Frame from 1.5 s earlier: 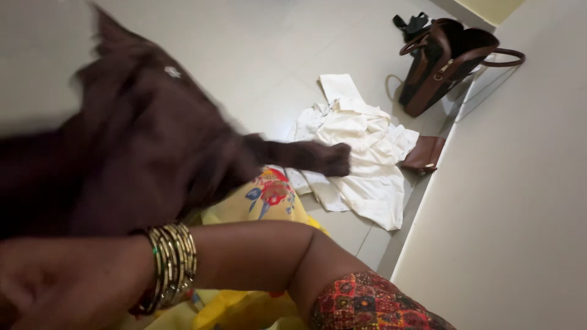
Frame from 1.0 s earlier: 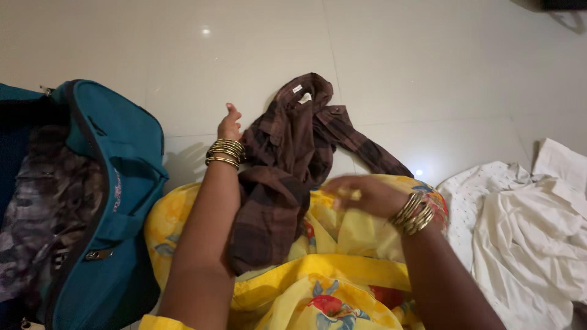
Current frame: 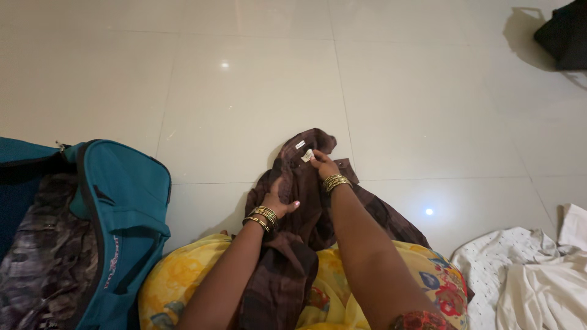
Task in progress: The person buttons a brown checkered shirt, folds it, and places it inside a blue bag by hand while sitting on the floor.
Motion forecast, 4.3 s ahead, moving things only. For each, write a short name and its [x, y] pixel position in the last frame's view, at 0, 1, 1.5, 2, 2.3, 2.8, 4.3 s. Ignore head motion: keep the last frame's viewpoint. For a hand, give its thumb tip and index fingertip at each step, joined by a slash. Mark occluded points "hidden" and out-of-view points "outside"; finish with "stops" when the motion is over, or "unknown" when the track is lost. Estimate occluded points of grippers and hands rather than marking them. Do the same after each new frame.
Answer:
brown checkered shirt: [301, 206] [373, 82] [337, 237] [285, 214] [280, 199] [282, 196] [286, 181]
left hand: [297, 201]/[275, 178] outside [238, 125]/[211, 39] [263, 205]/[255, 178] [268, 250]/[265, 226] [257, 165]/[254, 163] [240, 154]/[236, 157]

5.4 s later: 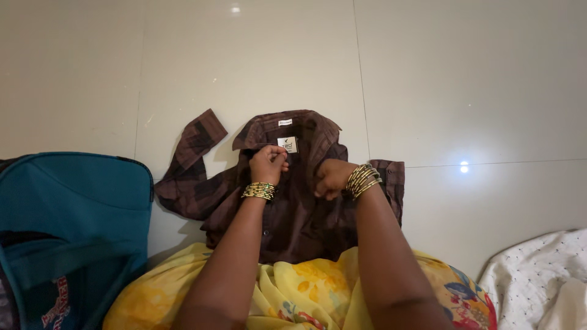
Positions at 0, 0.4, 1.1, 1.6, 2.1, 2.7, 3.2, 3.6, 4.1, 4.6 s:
brown checkered shirt: [295, 194] [297, 193] [298, 191] [297, 197] [294, 216] [297, 213] stops
left hand: [285, 153]/[285, 151] [283, 154]/[284, 153] [284, 150]/[287, 146] [277, 159]/[278, 155] [288, 201]/[290, 193] [298, 202]/[299, 195] [298, 197]/[296, 192] [296, 199]/[297, 194] [294, 194]/[290, 193] [294, 193]/[283, 180]
right hand: [315, 191]/[321, 189] [320, 141]/[326, 150] [317, 144]/[319, 145] [328, 144]/[331, 144] [316, 206]/[323, 202] [309, 204]/[314, 201] [311, 205]/[308, 200] [305, 205]/[305, 201] [297, 208]/[303, 201] [303, 203]/[304, 198]

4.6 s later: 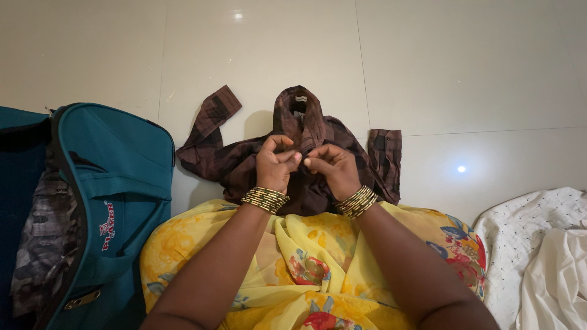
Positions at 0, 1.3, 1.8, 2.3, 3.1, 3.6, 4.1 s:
left hand: [301, 155]/[290, 144] [297, 167]/[287, 158] [290, 167]/[284, 153] [285, 150]/[281, 150] [277, 139]/[280, 144] [295, 152]/[296, 151] [302, 152]/[301, 154]
right hand: [309, 161]/[310, 157] [327, 151]/[324, 135] [325, 145]/[329, 133] [331, 148]/[330, 138] [312, 153]/[314, 153] stops

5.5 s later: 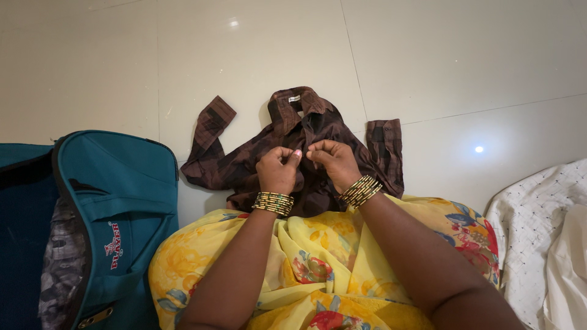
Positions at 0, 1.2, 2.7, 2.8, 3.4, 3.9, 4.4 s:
left hand: [299, 151]/[293, 156] [301, 147]/[299, 153] [271, 131]/[273, 130] [270, 131]/[274, 129] [271, 132]/[278, 130] [270, 133]/[277, 132] [281, 136]/[284, 139]
right hand: [311, 154]/[309, 152] [306, 158]/[311, 149] [300, 175]/[308, 150] [301, 170]/[308, 148] [306, 157]/[307, 149] [297, 166]/[301, 160] [294, 167]/[303, 165]

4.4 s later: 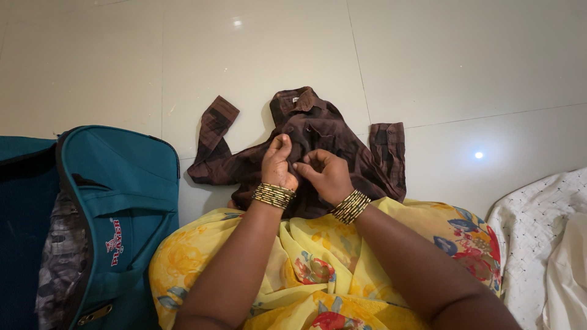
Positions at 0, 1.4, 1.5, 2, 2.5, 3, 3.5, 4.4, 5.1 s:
brown checkered shirt: [303, 158] [306, 162] [306, 162] [307, 161] [307, 162] [307, 161] [309, 160] [305, 162] [315, 157]
left hand: [285, 136]/[287, 138] [309, 150]/[305, 149] [307, 149]/[304, 149] [307, 148]/[304, 150] [306, 147]/[303, 152] [306, 149]/[303, 151] [312, 150]/[304, 155] [296, 140]/[297, 147] [314, 149]/[304, 150]
right hand: [298, 167]/[307, 165] [316, 152]/[317, 152] [316, 151]/[317, 152] [319, 149]/[318, 149] [319, 150]/[315, 151] [314, 155]/[315, 154] [311, 160]/[317, 152] [314, 148]/[314, 150] [331, 136]/[324, 132]

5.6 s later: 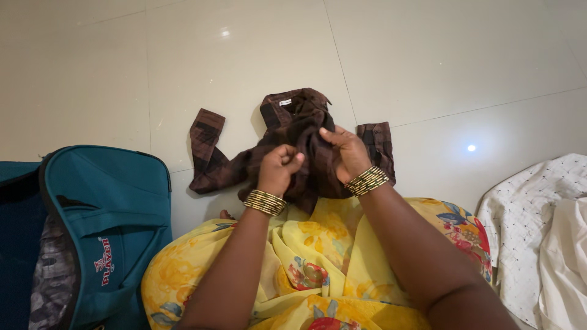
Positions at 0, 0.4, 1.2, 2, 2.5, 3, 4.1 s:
left hand: [303, 156]/[300, 156] [293, 151]/[286, 138] [301, 153]/[302, 152] [296, 152]/[297, 147] [302, 156]/[299, 145] [306, 159]/[298, 148] [302, 154]/[290, 141]
right hand: [324, 131]/[317, 125] [324, 133]/[316, 123] [309, 148]/[311, 141] [300, 160]/[307, 147] [312, 152]/[312, 142] [310, 152]/[313, 140] [311, 152]/[319, 136]

